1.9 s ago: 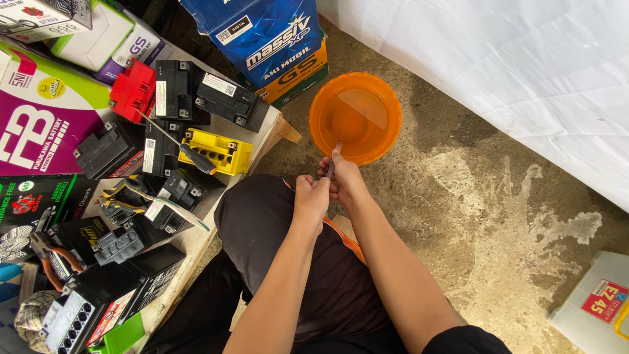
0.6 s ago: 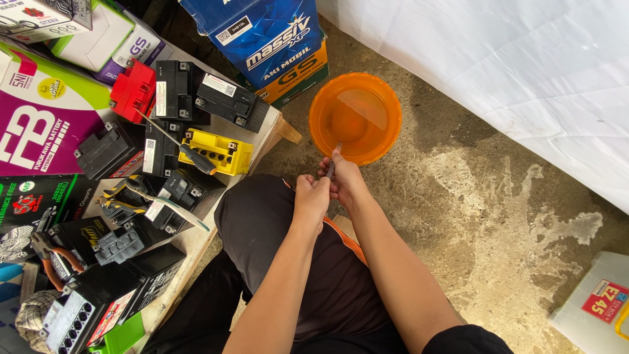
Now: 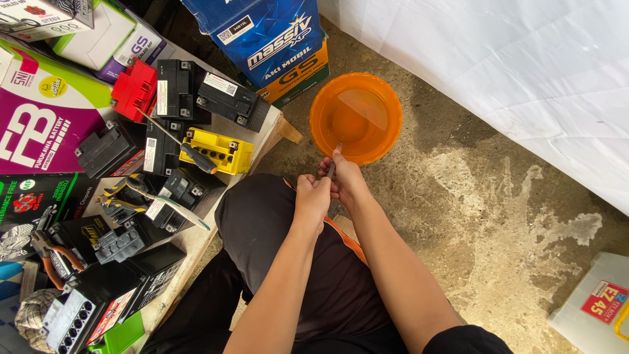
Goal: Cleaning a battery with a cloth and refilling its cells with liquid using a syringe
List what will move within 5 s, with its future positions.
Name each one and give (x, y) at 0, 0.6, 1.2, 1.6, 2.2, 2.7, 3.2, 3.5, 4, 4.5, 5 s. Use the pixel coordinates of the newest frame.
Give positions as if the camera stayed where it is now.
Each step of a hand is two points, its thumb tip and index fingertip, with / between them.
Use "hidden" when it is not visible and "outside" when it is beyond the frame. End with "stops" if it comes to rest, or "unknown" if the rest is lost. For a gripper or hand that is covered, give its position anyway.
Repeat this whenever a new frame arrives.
clear plastic syringe: (331, 168) (334, 161) (336, 164) (274, 228) (180, 297) (139, 337) outside outside outside outside outside
thin syringe needle: hidden (347, 118) (338, 112) (247, 175) (133, 245) (82, 293) outside outside outside outside outside
left hand: (327, 182)/(320, 177) (327, 187)/(321, 178) (319, 189)/(316, 172) (262, 232)/(265, 209) (168, 285)/(185, 271) (133, 325)/(143, 306) outside (110, 332)/(40, 329) (111, 331)/(48, 328) stops
right hand: (338, 149)/(325, 160) (335, 145)/(324, 157) (324, 184)/(333, 153) (273, 249)/(271, 193) (209, 348)/(159, 307) outside/(130, 342) outside/(79, 346) outside/(78, 336) outside/(77, 333) outside/(55, 334) outside/(38, 334)

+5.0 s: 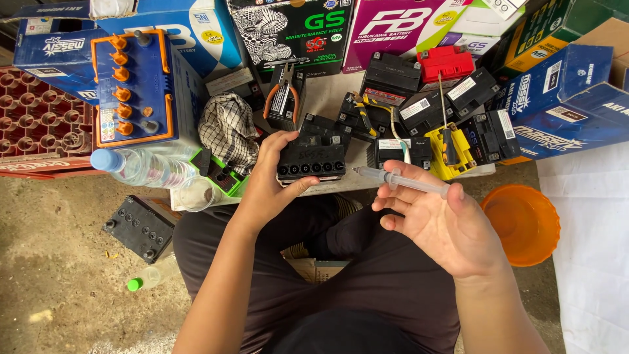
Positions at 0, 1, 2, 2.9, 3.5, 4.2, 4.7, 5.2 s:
clear plastic syringe: (395, 179) (384, 170) (385, 186) (384, 185) (383, 192) (379, 198) stops
right hand: (461, 186)/(386, 166) (430, 166)/(374, 159) (426, 196)/(374, 174) (425, 195)/(376, 174) (414, 208)/(372, 183) (404, 223)/(368, 189) stops

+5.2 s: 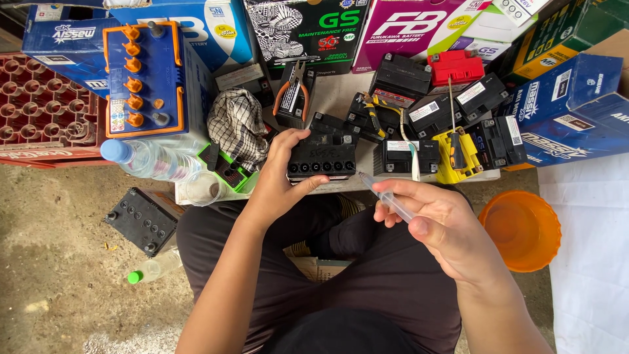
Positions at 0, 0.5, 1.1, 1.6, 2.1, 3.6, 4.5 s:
right hand: (412, 224)/(376, 190) (410, 225)/(376, 193) (411, 225)/(376, 190) (411, 220)/(377, 186) (413, 212)/(376, 184) stops

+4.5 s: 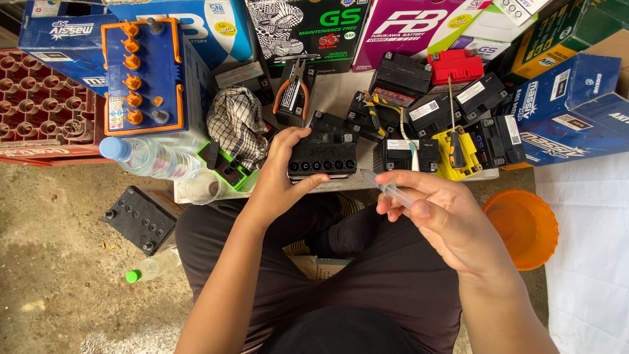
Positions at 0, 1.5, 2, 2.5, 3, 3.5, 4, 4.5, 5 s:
clear plastic syringe: (389, 190) (390, 228) (374, 230) (374, 224) (369, 217) (379, 222) (365, 219) (357, 212) (356, 214)
thin syringe needle: (356, 168) (398, 151) (395, 175) (400, 191) (396, 195) (402, 199) (410, 157) hidden hidden
left hand: (328, 179)/(308, 132) (322, 195)/(307, 166) (365, 245)/(373, 221) (365, 241)/(373, 233) (377, 238)/(369, 207) (373, 230)/(378, 227) (363, 229)/(366, 220) (356, 219)/(361, 207) (358, 217)/(358, 204)
right hand: (415, 207)/(380, 182) (375, 290)/(379, 228) (353, 262)/(386, 233) (382, 231)/(391, 194) (393, 198)/(386, 192) (406, 199)/(389, 199) (407, 160)/(416, 153) (399, 155)/(403, 154) (409, 161)/(405, 150)

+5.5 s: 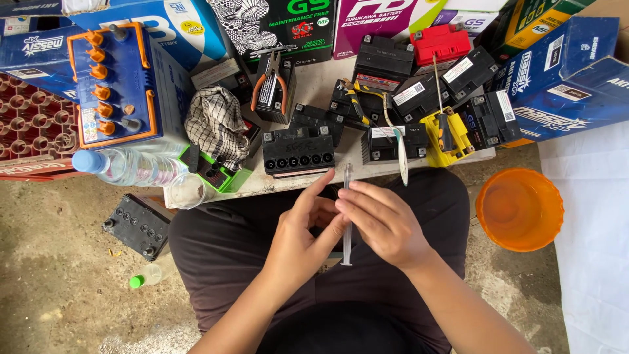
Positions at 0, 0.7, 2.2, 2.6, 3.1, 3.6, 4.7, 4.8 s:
clear plastic syringe: (347, 214) (356, 133) (332, 145) stops
left hand: (343, 219)/(327, 171) (282, 149)/(276, 120) (272, 150)/(274, 122) stops
right hand: (349, 204)/(335, 199) (344, 151)/(341, 122) (334, 158)/(331, 118) (334, 157)/(334, 119) (334, 157)/(332, 123) (334, 155)/(330, 125) (333, 155)/(326, 136) (333, 153)/(328, 127)

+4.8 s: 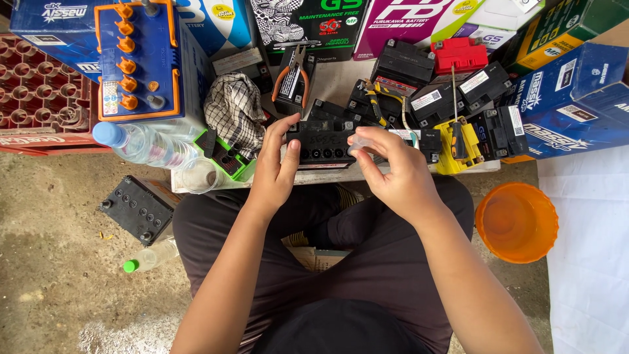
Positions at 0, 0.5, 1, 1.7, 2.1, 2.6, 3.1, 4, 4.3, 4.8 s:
clear plastic syringe: (358, 144) (360, 143) (366, 140) (419, 191) (466, 217) (501, 226) (525, 240) (500, 241) (502, 238) (490, 236)
left hand: (297, 141)/(299, 115) (298, 141)/(300, 115) (299, 141)/(301, 116) (335, 181)/(332, 156) (451, 242)/(449, 221) (492, 238)/(482, 217) (522, 246)/(513, 226) (505, 242)/(493, 228) (507, 241)/(492, 225) (499, 237)/(486, 222)
right hand: (358, 151)/(358, 124) (356, 152)/(354, 131) (358, 149)/(360, 128) (419, 197)/(409, 195) (468, 217)/(452, 216) (524, 243)/(546, 236) (529, 243)/(507, 233) (507, 239)/(486, 231) (509, 236)/(489, 228) (495, 235)/(477, 225)

